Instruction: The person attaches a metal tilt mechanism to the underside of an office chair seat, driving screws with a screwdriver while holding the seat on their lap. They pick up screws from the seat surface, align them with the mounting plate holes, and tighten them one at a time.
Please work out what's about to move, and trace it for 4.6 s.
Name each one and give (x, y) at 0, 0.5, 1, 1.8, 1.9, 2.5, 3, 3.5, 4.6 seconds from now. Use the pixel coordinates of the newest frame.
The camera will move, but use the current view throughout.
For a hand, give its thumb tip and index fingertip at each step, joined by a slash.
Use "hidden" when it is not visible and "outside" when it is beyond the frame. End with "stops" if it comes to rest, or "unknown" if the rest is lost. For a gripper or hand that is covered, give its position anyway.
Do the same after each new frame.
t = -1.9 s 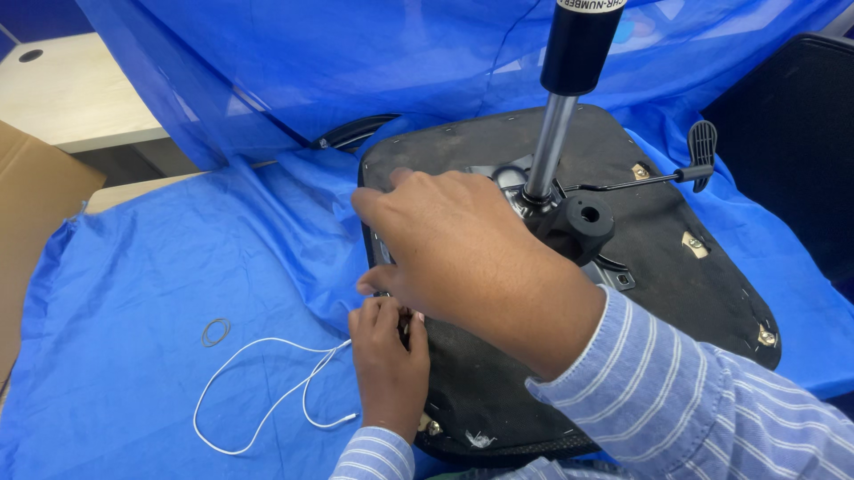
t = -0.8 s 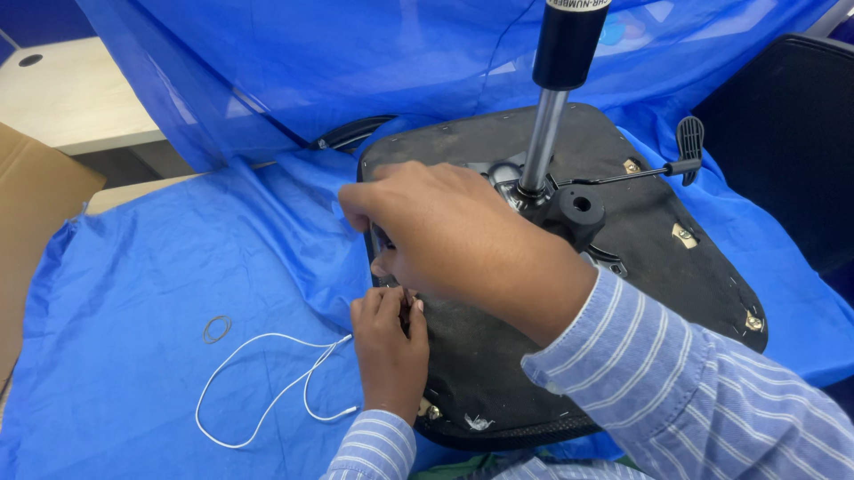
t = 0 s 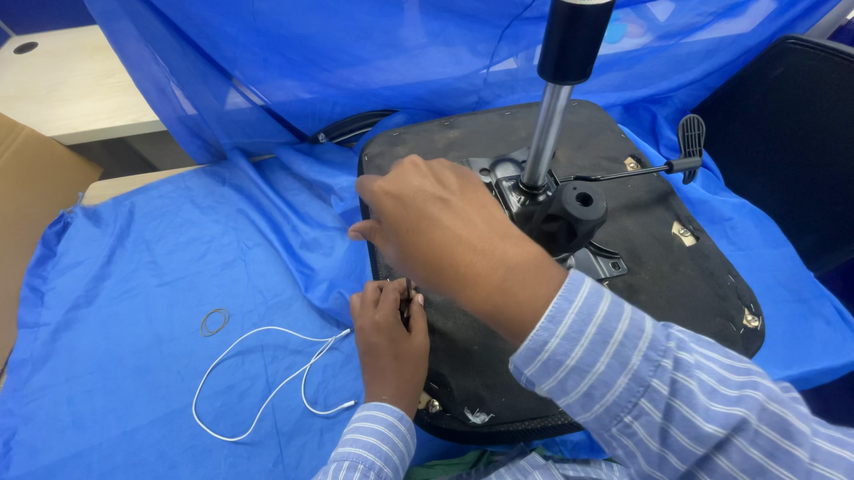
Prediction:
screwdriver with black and red handle: (404, 277) (403, 274) (401, 270) (404, 258) (410, 246) (676, 266) (680, 273) (678, 279) (680, 280)
silver screw: hidden hidden hidden hidden hidden (545, 307) (551, 307) (557, 298) (408, 231)
left hand: (418, 299)/(411, 291) (418, 299)/(411, 291) (418, 297)/(414, 288) (418, 294)/(414, 284) (418, 295)/(414, 284) (423, 299)/(422, 290) (538, 311)/(540, 303) (540, 312)/(539, 310) (411, 234)/(423, 224)
right hand: (368, 241)/(396, 217) (359, 253)/(399, 216) (363, 240)/(413, 218) (364, 232)/(413, 216) (373, 222)/(417, 196) (660, 242)/(691, 230) (675, 237)/(714, 242) (658, 249)/(696, 248) (678, 243)/(716, 249)

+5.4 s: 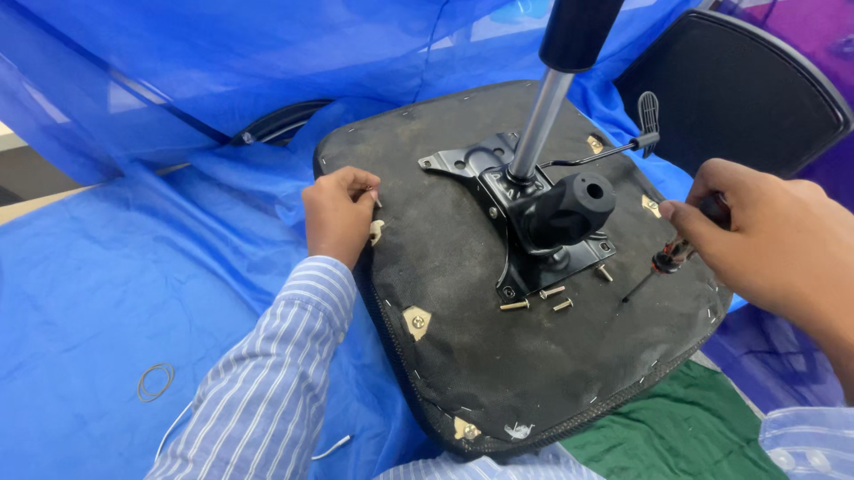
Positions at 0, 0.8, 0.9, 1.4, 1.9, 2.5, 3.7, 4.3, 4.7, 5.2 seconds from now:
screwdriver with black and red handle: (677, 252) (661, 281) (616, 274) (377, 192) (367, 180) (366, 185) (359, 176) stops
silver screw: (376, 201) (381, 244) (378, 244) (363, 241) (369, 237) hidden hidden hidden hidden hidden
left hand: (374, 189)/(375, 179) (380, 248)/(379, 239) (381, 244)/(376, 237) (383, 242)/(376, 229) (381, 238)/(371, 220) (380, 234)/(373, 227) stops
right hand: (661, 212)/(695, 224) (640, 257)/(671, 245) (618, 255)/(640, 236) (381, 182)/(380, 156) (373, 170)/(360, 152) (371, 174)/(355, 158) (334, 167)/(342, 133) (315, 153)/(357, 120) (327, 147)/(352, 121) (325, 164)/(341, 125)

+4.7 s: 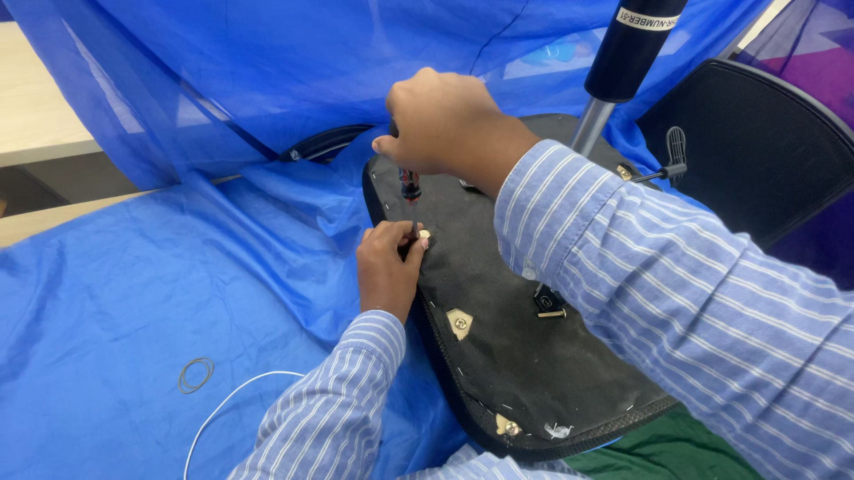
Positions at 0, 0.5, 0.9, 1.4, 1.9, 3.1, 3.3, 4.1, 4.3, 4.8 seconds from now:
screwdriver with black and red handle: (410, 181) (416, 181) (411, 186) (416, 192) (420, 197) (418, 190) (447, 170) (754, 313) (743, 317) (735, 327)
silver screw: (551, 315) (551, 315) (551, 315) (551, 315) (551, 315) (551, 315) (551, 315) (551, 315) (551, 315) (528, 301)
left hand: (425, 240)/(420, 230) (426, 242)/(420, 232) (426, 241)/(420, 231) (426, 242)/(421, 230) (427, 243)/(422, 233) (421, 242)/(417, 233) (417, 242)/(418, 232) (426, 263)/(433, 248) (507, 315)/(514, 304) (539, 328)/(550, 317)
right hand: (387, 152)/(412, 132) (385, 167)/(403, 134) (377, 172)/(397, 141) (386, 156)/(404, 133) (379, 164)/(412, 137) (386, 161)/(416, 152) (426, 126)/(469, 117) (775, 273)/(805, 282) (762, 275)/(787, 281) (751, 292)/(770, 287)

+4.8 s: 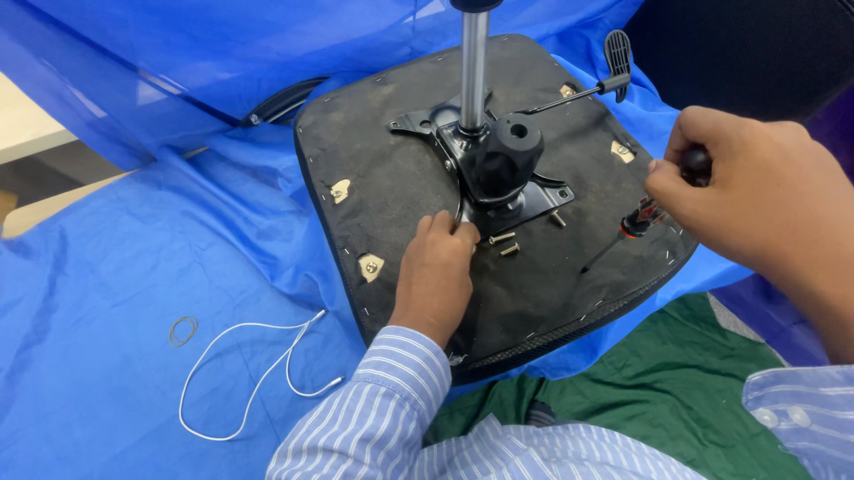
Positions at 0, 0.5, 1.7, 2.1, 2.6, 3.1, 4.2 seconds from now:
screwdriver with black and red handle: (646, 213) (648, 202) (527, 147) (479, 152) (489, 147) (488, 150) (437, 156)
silver screw: (449, 226) (422, 213) (446, 224) (441, 223) (438, 213) (438, 220) (441, 221)
left hand: (464, 249)/(474, 237) (430, 214)/(420, 201) (450, 227)/(452, 217) (461, 223)/(453, 221) (452, 217)/(445, 215) (453, 222)/(444, 219) (459, 218)/(451, 217)
right hand: (656, 173)/(681, 164) (667, 162)/(689, 156) (547, 141)/(549, 106) (476, 147)/(477, 116) (490, 139)/(491, 107) (491, 141)/(487, 111) (446, 165)/(426, 147)

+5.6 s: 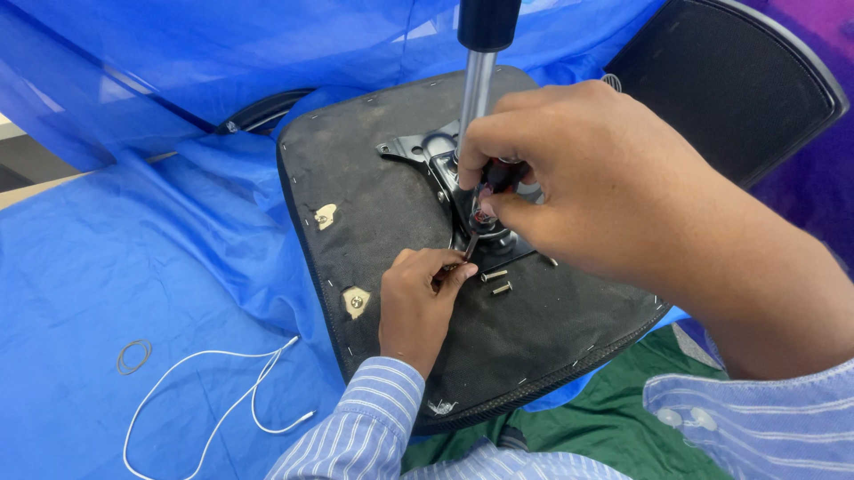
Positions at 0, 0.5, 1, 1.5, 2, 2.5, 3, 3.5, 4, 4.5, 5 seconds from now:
screwdriver with black and red handle: (487, 203) (485, 212) (481, 211) (475, 213) (448, 235) (455, 187) (454, 193) (457, 210) (451, 192) (460, 198) (461, 200)
right hand: (489, 204)/(480, 180) (492, 214)/(480, 194) (488, 211)/(479, 188) (482, 221)/(472, 202) (401, 199)/(424, 166) (424, 206)/(442, 165) (438, 212)/(444, 179) (420, 198)/(439, 179) (417, 203)/(446, 165) (416, 224)/(439, 181) (436, 215)/(462, 189)

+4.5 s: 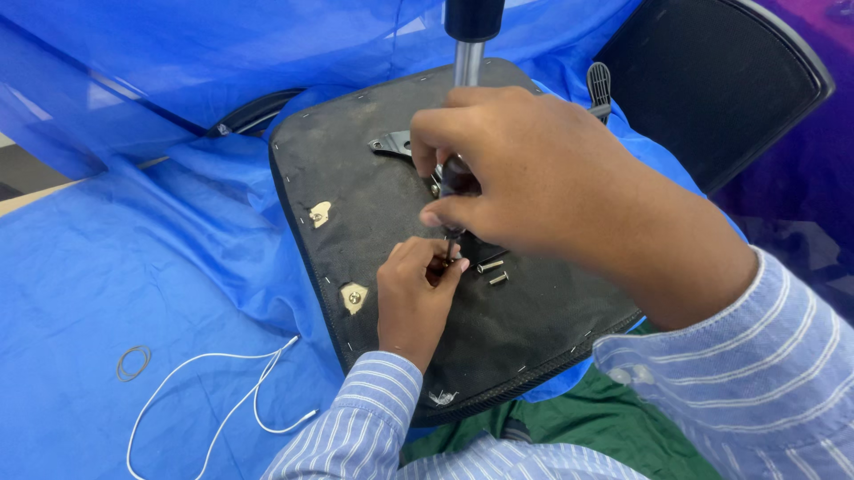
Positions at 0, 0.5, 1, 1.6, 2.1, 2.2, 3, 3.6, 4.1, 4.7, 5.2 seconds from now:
screwdriver with black and red handle: (455, 189) (456, 192) (446, 185) (448, 196) (445, 205) (453, 189) (449, 194) (456, 186) (452, 206) (452, 187) (465, 185)
right hand: (413, 215)/(434, 173) (432, 208)/(457, 182) (415, 203)/(445, 168) (426, 218)/(442, 189) (416, 187)/(452, 160) (416, 200)/(446, 160) (421, 206)/(442, 172) (413, 196)/(447, 150) (406, 184)/(450, 155) (436, 203)/(454, 172) (417, 197)/(464, 171)

